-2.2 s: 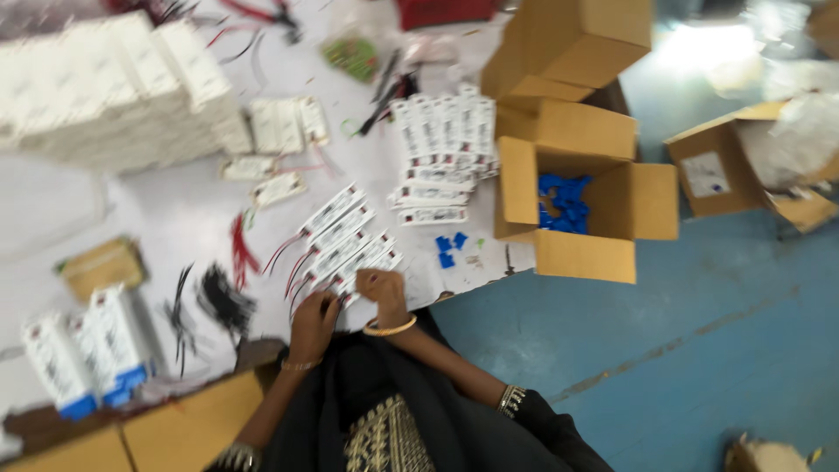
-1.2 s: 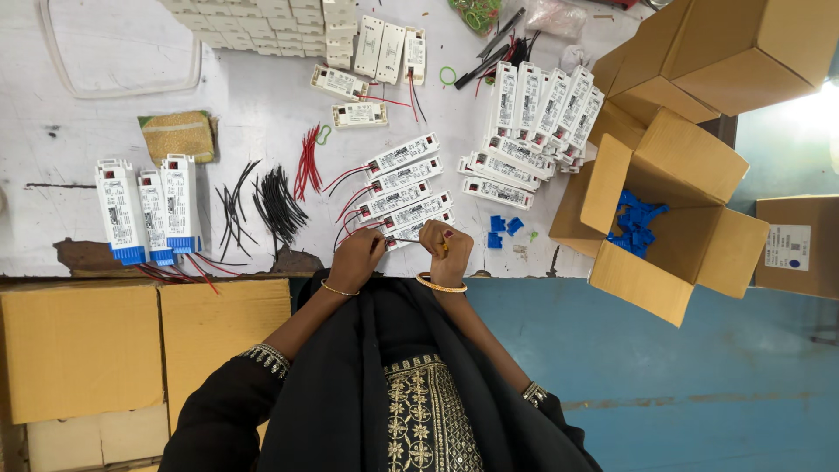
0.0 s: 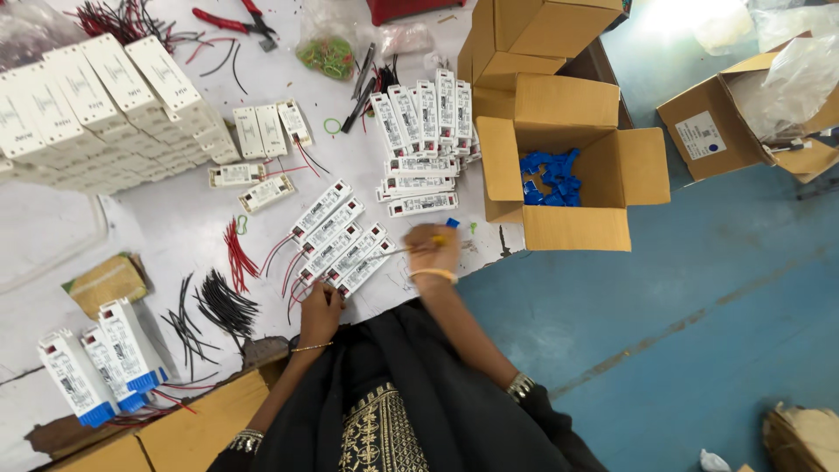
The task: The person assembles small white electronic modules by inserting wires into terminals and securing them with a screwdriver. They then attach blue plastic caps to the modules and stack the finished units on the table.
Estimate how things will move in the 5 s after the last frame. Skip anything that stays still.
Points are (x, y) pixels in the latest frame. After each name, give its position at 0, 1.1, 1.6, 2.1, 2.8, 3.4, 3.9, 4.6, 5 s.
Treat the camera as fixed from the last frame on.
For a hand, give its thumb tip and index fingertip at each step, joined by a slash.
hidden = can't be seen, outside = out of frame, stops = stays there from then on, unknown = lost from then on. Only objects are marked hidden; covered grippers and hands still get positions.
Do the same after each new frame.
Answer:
yellow-handled screwdriver: (422, 244) (401, 220) stops
white module with wires: (363, 271) (377, 244) hidden hidden (384, 269) (396, 264) (393, 277) (395, 273) (389, 278)
blue plastic cap: hidden (443, 230) (442, 227) (384, 240) (359, 277) (341, 290) (335, 291) (345, 284) (345, 293)
blue plastic cap: (436, 220) (436, 220) (436, 220) (436, 220) (436, 220) (436, 220) (436, 220) (434, 215) (359, 257)
left hand: (337, 289)/(334, 293) (400, 244)/(389, 225) (431, 229)/(434, 215) (375, 245)/(376, 241) (331, 289)/(330, 286) (335, 297)/(331, 299) (344, 296)/(334, 288) (356, 284)/(333, 288) (343, 256)/(347, 252)
right hand: (446, 227)/(438, 244) (445, 245)/(442, 221) (439, 232)/(445, 218) (384, 251)/(378, 227) (364, 288)/(351, 266) (350, 294)/(339, 281) (340, 304)/(332, 284) (412, 218)/(417, 203) (345, 257)/(339, 250)

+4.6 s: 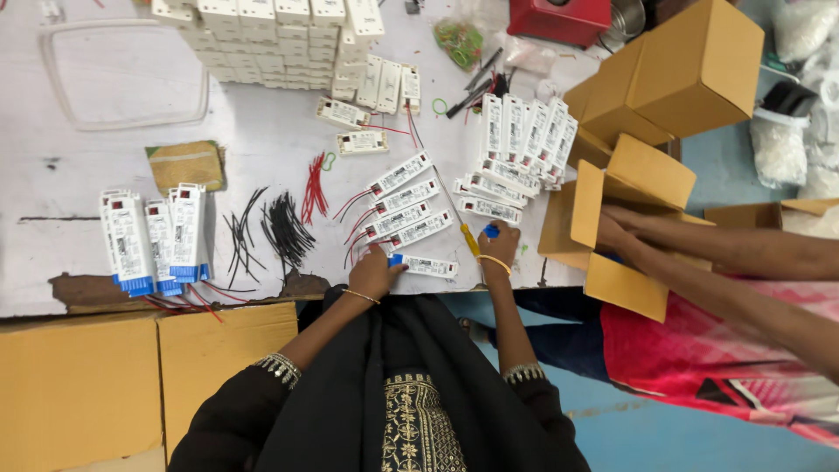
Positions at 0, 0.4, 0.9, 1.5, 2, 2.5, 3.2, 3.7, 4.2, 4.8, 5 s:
blue plastic cap: (492, 231) (415, 242) (408, 239) (397, 247) (398, 248) (393, 248) (389, 249) stops
blue plastic cap: (510, 238) (510, 238) (510, 238) (510, 238) (510, 238) (510, 238) (506, 243) (454, 243) (382, 216) (371, 223) (371, 225)
left hand: (406, 265)/(381, 260) (410, 236)/(411, 234) (390, 245)/(388, 241) (387, 250)/(384, 247) (386, 253)/(383, 255) (384, 250)/(384, 253) (402, 247)/(395, 249) (419, 248)/(408, 237) (362, 228)/(358, 216) (357, 229)/(354, 229) (358, 230)/(354, 231)
right hand: (481, 227)/(490, 215) (418, 239)/(411, 229) (403, 247)/(404, 224) (400, 256)/(388, 237) (401, 254)/(391, 240) (398, 254)/(392, 242) (492, 244)/(504, 228) (462, 245)/(462, 233) (375, 231)/(375, 203) (365, 236)/(361, 215) (366, 238)/(364, 216)

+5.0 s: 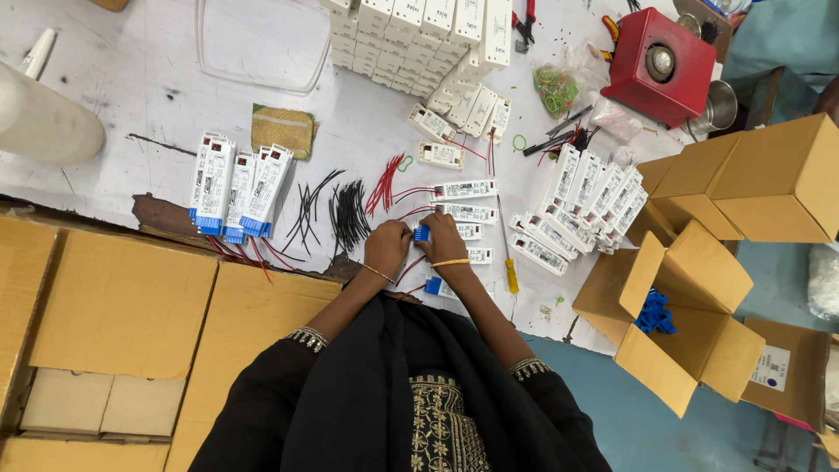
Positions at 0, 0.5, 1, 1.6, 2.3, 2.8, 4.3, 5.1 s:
white module with wires: (459, 232) (459, 233) (459, 239) (442, 242) (443, 239) (468, 239) (449, 238) (449, 238)
blue plastic cap: hidden hidden hidden hidden hidden (640, 281) (460, 216) (444, 214)
left hand: (412, 234)/(408, 234) (411, 237)/(408, 236) (418, 239)/(411, 227) (423, 244)/(423, 237) (433, 239)/(410, 225) (466, 226)/(468, 233) (443, 212)/(445, 207) (430, 216)/(429, 216)
right hand: (417, 244)/(423, 223) (419, 246)/(423, 227) (420, 250)/(421, 231) (603, 284)/(613, 271) (629, 294)/(632, 295) (646, 288)/(651, 281) (452, 225)/(459, 200) (443, 223)/(437, 201)

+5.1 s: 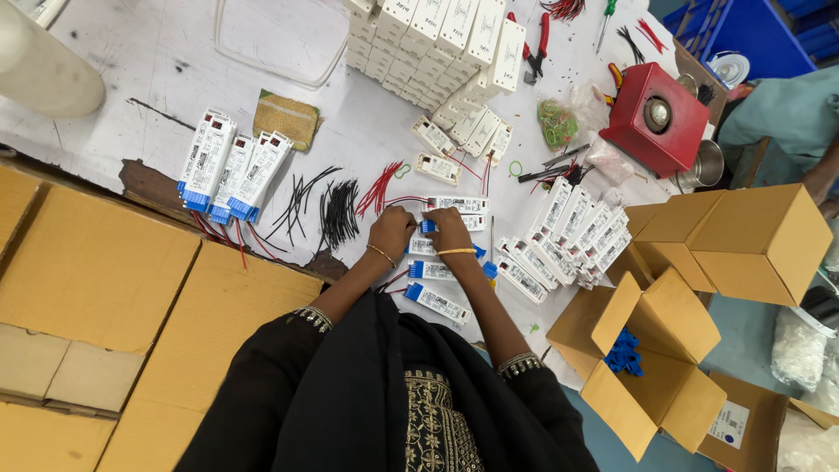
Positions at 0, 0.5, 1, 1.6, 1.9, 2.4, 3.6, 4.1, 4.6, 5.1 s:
white module with wires: (459, 223) (460, 224) (446, 235) (447, 231) (445, 228) (436, 228) (436, 228) (436, 228) (436, 228) (446, 234)
blue plastic cap: (478, 252) (478, 252) (478, 252) (483, 253) (467, 232) (443, 204) (433, 202) (433, 203) (430, 200) hidden
left hand: (415, 226)/(413, 226) (416, 227)/(414, 226) (435, 235)/(431, 226) (436, 237)/(424, 230) (434, 235)/(419, 227) (438, 205)/(434, 202) (418, 198)/(416, 199) (434, 200)/(426, 189) (445, 209)/(435, 201) (441, 251)/(452, 202)
right hand: (426, 234)/(423, 212) (424, 234)/(421, 215) (451, 251)/(454, 237) (488, 263)/(490, 252) (472, 241)/(473, 232) (447, 209)/(444, 197) (434, 206)/(433, 185) (430, 211)/(433, 190) (451, 220)/(461, 198) (449, 291)/(462, 270)

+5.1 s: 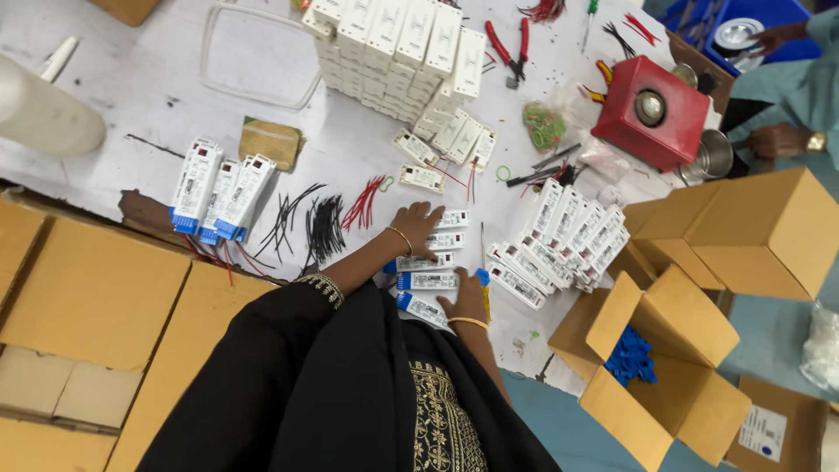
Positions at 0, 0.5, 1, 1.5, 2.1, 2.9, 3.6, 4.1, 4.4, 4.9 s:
white module with wires: (429, 279) (429, 274) (436, 276) (476, 262) (435, 267) (439, 281) (434, 280) (425, 268) (346, 219) (237, 180)
white module with wires: (423, 261) (415, 258) (423, 261) (461, 242) (422, 245) (425, 260) (422, 260) (409, 249) (321, 209) (204, 184)
white module with wires: (440, 240) (437, 234) (438, 232) (440, 219) (268, 189) (231, 192) (216, 182) (214, 179) (214, 179) hidden
white module with wires: (444, 219) (444, 220) (441, 217) (437, 207) (284, 192) (252, 195) (241, 178) (241, 180) (236, 177) hidden
blue plastic cap: (404, 281) (407, 278) (417, 279) (453, 264) (417, 267) (420, 278) (417, 277) (405, 266) (324, 230) (225, 213)
blue plastic cap: (391, 265) (390, 263) (399, 266) (437, 244) (401, 245) (405, 256) (404, 254) (389, 245) (293, 221) (192, 222)
left hand: (432, 257)/(440, 207) (426, 250)/(451, 210) (429, 249)/(447, 203) (432, 240)/(421, 203) (291, 214)/(253, 187) (263, 220)/(216, 195) (273, 213)/(247, 193) (276, 210)/(250, 196) (242, 209)/(232, 198) (263, 233)/(243, 225)
right hand: (442, 297)/(454, 274) (428, 285)/(429, 253) (440, 286)/(436, 247) (471, 276)/(473, 233) (426, 285)/(430, 238) (427, 298)/(436, 254) (425, 299)/(435, 255) (412, 286)/(420, 241) (347, 231)/(331, 190) (285, 207)/(236, 186)

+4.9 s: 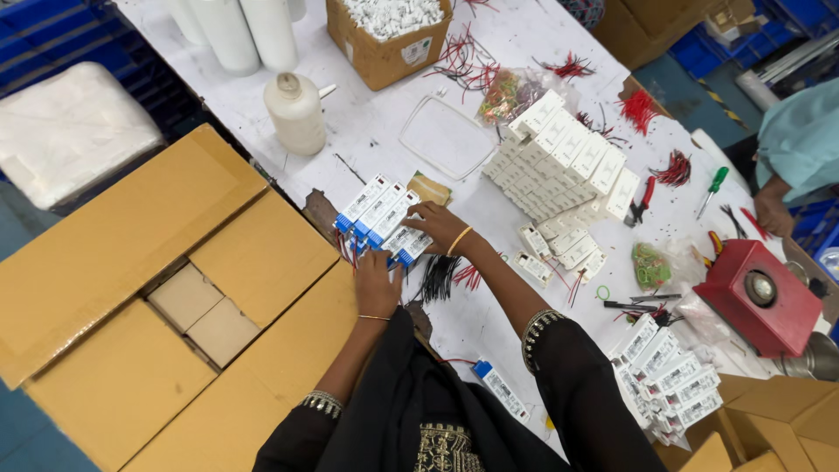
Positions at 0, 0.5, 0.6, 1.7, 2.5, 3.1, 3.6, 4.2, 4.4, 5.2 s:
white module with wires: (502, 391) (502, 391) (502, 391) (356, 193) (337, 197) stops
blue plastic cap: (375, 239) (366, 256) stops
bunch of unwired white modules: (671, 367) (671, 367) (671, 367) (671, 367) (671, 367) (697, 380) (699, 375) (540, 335) (539, 341) (518, 335)
left hand: (400, 266)/(389, 253) (422, 274)/(411, 251) (425, 272)/(413, 249) (366, 202)/(349, 186) (593, 384)/(591, 367) (684, 386)/(668, 356) (621, 323)/(620, 313) (527, 340)/(528, 310) (539, 364)/(554, 332) (517, 345)/(535, 331)
right hand: (424, 253)/(400, 222) (459, 285)/(460, 276) (478, 337)/(485, 327) (376, 221)/(358, 210) (625, 379)/(635, 365) (656, 381)/(725, 424) (642, 368)/(705, 396) (520, 352)/(558, 348) (592, 382)/(624, 369) (535, 379)/(528, 365)

